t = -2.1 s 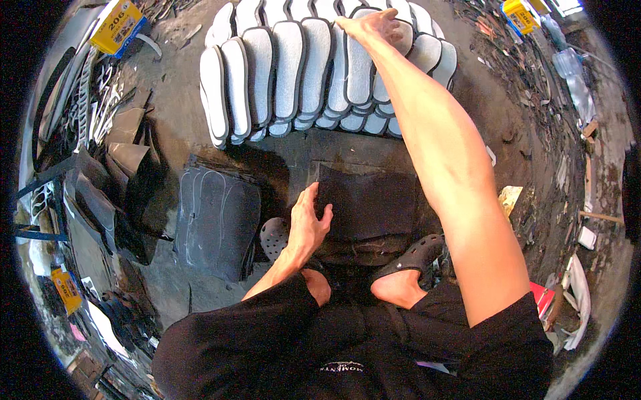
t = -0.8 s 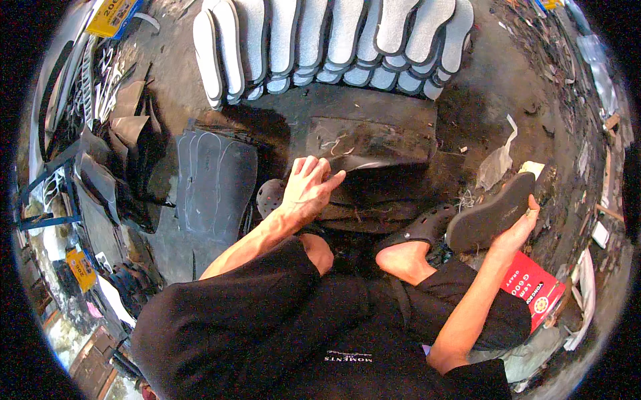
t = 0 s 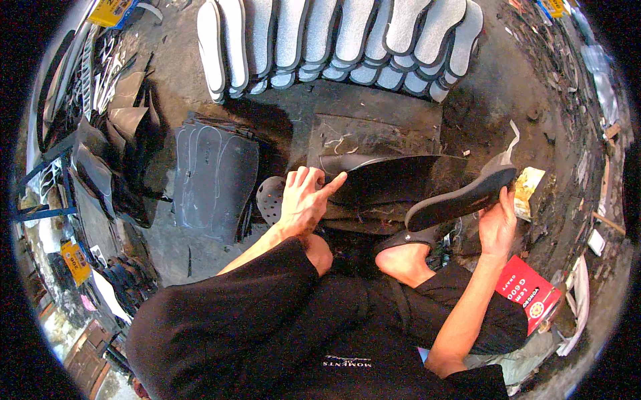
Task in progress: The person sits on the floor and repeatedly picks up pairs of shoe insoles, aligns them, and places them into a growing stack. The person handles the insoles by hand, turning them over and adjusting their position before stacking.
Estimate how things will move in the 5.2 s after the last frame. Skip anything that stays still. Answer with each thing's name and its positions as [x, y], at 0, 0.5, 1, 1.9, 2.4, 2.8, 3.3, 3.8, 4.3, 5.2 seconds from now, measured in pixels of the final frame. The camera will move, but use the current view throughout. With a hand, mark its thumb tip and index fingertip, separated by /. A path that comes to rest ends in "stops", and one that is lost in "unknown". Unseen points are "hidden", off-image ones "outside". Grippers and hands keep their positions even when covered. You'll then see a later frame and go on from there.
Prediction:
dark-backed insole: [461, 201] [459, 203] [451, 200] [380, 151] [378, 149] stops
dark-backed insole: [408, 18] [408, 18] [408, 18] [408, 18] [408, 18] [408, 18] [408, 18] [408, 18] [412, 1] [405, 22]
left hand: [322, 193]/[347, 175] [322, 195]/[346, 178] [326, 182]/[341, 162] [326, 152]/[318, 143] [324, 151]/[317, 142] [324, 151]/[316, 142] [323, 146]/[310, 146] [325, 147]/[312, 148] [328, 148]/[314, 148] [332, 151]/[319, 154]
right hand: [505, 188]/[505, 172] [503, 189]/[503, 169] [495, 189]/[495, 169] [425, 160]/[435, 153] [421, 164]/[431, 155] [419, 162]/[429, 154] [421, 151]/[441, 135] [387, 83]/[423, 58] [382, 35]/[417, 2] outside

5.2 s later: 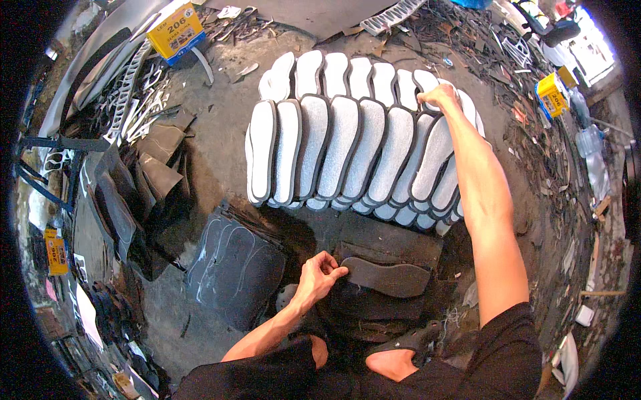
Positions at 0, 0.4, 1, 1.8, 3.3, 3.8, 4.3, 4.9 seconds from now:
dark-backed insole: [428, 86] [431, 37] [406, 270] [428, 267] [389, 291] [380, 291] stops
left hand: [346, 269]/[333, 269] [351, 269]/[341, 265] [355, 249]/[363, 244] [355, 310]/[360, 287] [338, 278]/[338, 265] [337, 281]/[331, 271] stops
right hand: [415, 97]/[435, 93] [439, 59]/[452, 37] [448, 279]/[439, 276] [456, 300]/[458, 288] [432, 296]/[435, 285] [420, 299]/[425, 288] [418, 298]/[423, 288] [415, 295]/[421, 286]

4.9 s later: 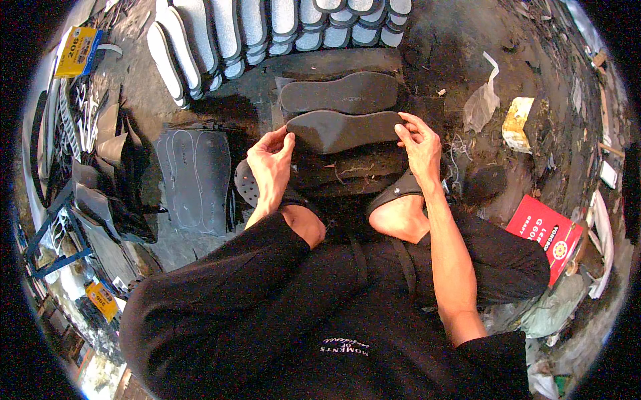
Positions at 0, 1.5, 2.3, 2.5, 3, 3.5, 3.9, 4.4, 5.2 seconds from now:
dark-backed insole: [340, 94] [340, 94] [340, 94] [340, 94] [336, 79] hidden hidden hidden hidden
dark-backed insole: [344, 131] [343, 131] [338, 130] [338, 129] [334, 100] [317, 87] hidden hidden hidden
black rubber sheet with traced outlines: [343, 113] [343, 113] [343, 113] [341, 111] [335, 91] [331, 139] [337, 152] [343, 144] [315, 121]
left hand: [292, 134]/[286, 128] [325, 159]/[317, 112] [300, 151]/[279, 114] [302, 149]/[287, 134] [289, 89]/[288, 114] [313, 113]/[301, 70] [321, 118]/[321, 108] [304, 105]/[315, 114] [311, 108]/[302, 90]
right hand: [396, 126]/[401, 114] [342, 109]/[327, 83] [342, 109]/[338, 77] [362, 143]/[349, 113] [371, 124]/[361, 92] [362, 114]/[360, 91] [338, 117]/[344, 107] [354, 84]/[363, 91] [338, 70]/[329, 67]

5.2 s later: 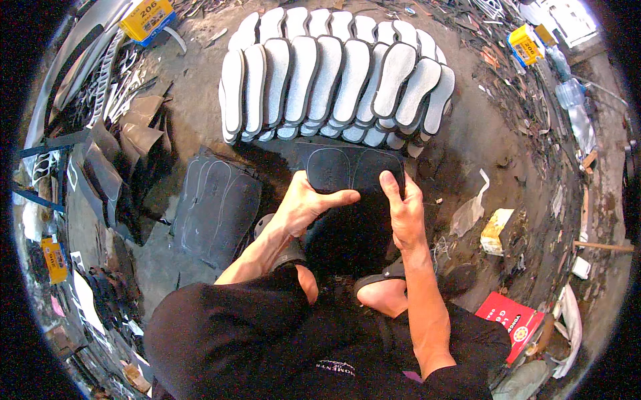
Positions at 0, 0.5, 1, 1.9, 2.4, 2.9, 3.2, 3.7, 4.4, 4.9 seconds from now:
black rubber sheet with traced outlines: [353, 205] [344, 211] [343, 217] [337, 187] [163, 158] [99, 187] stops
black rubber sheet with traced outlines: [217, 210] [217, 210] [217, 210] [217, 210] [217, 210] [217, 210] [215, 206] [219, 205] [358, 207] [352, 204]
left hand: [358, 196]/[352, 178] [351, 185]/[344, 173] [351, 200]/[346, 185] [337, 192]/[336, 183] [154, 181]/[144, 177] [127, 191]/[110, 191] [227, 213]/[202, 198] [243, 238]/[238, 230] [360, 239]/[376, 227] [356, 237]/[369, 226]
right hand: [384, 174]/[375, 167] [375, 182]/[367, 176] [368, 185]/[366, 174] [355, 202]/[354, 191] [343, 193]/[335, 193] [353, 194]/[348, 194] [349, 200]/[344, 199] [314, 196]/[298, 234] [410, 205]/[418, 198] [368, 97]/[402, 95]

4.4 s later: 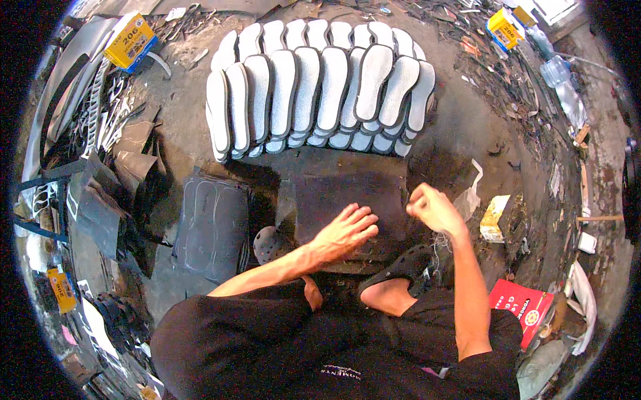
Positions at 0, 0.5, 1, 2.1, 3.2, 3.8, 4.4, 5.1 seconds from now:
dark-backed insole: [373, 81] [373, 75] [394, 53] [481, 139] [351, 213] stops
black rubber sheet with traced outlines: [351, 210] [346, 208] [347, 202] [356, 175] [349, 193] stops
left hand: [356, 242]/[371, 228] [353, 240]/[365, 228] [358, 232]/[363, 219] [325, 160]/[326, 169] [309, 216]/[301, 208] [307, 217]/[300, 208] [308, 215]/[298, 212] [307, 219]/[314, 198]
right hand: [402, 203]/[410, 195] [350, 101]/[384, 96] [376, 71]/[404, 62] [515, 195]/[512, 187] [391, 218]/[395, 206] [389, 219]/[393, 207] [389, 219]/[410, 198] [359, 104]/[381, 78]

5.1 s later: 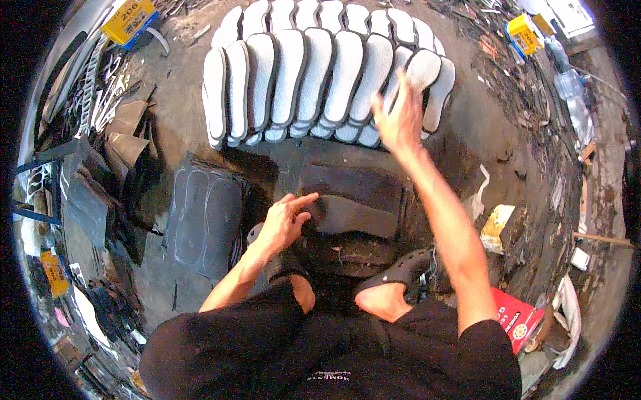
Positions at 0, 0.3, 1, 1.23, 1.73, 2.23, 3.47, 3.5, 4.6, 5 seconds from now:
dark-backed insole: hidden [409, 24] [459, 18] [417, 160] [364, 196] [359, 193] [361, 202] [361, 202] hidden hidden
black rubber sheet with traced outlines: [354, 192] [354, 192] [354, 192] [354, 192] [354, 192] [354, 192] [354, 192] [365, 219] [113, 158] [89, 198]
left hand: [307, 215]/[316, 193] [313, 217]/[322, 196] [310, 224]/[315, 197] [311, 190]/[318, 178] [316, 195]/[310, 184] [311, 188]/[305, 183] [316, 203]/[311, 193] [317, 207]/[313, 195] [122, 209]/[131, 210] [163, 205]/[158, 203]
right hand: [375, 97]/[402, 71] [398, 32]/[425, 18] [432, 12]/[441, 4] [375, 162]/[382, 133] [408, 209]/[415, 194] [399, 203]/[410, 188] [408, 209]/[406, 208] [412, 208]/[407, 209] [411, 182]/[386, 185] [408, 188]/[385, 192]

